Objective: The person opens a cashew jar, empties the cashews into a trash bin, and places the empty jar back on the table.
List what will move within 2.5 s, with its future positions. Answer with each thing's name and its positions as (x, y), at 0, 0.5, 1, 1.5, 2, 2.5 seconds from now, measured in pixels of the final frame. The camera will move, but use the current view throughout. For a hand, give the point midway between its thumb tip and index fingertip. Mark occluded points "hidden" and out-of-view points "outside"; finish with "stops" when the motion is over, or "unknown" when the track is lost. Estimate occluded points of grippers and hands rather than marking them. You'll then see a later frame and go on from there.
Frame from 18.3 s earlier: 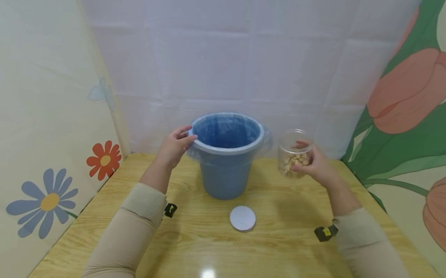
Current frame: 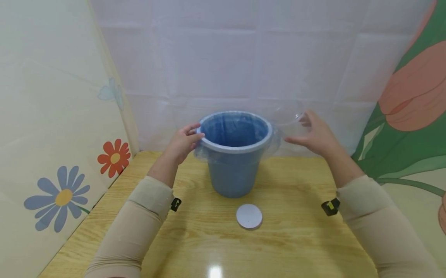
clear plastic cashew jar: (289, 122) (301, 148) (295, 173) (288, 184) (288, 190) (288, 191)
right hand: (284, 126) (292, 149) (286, 173) (281, 183) (280, 189) (287, 190)

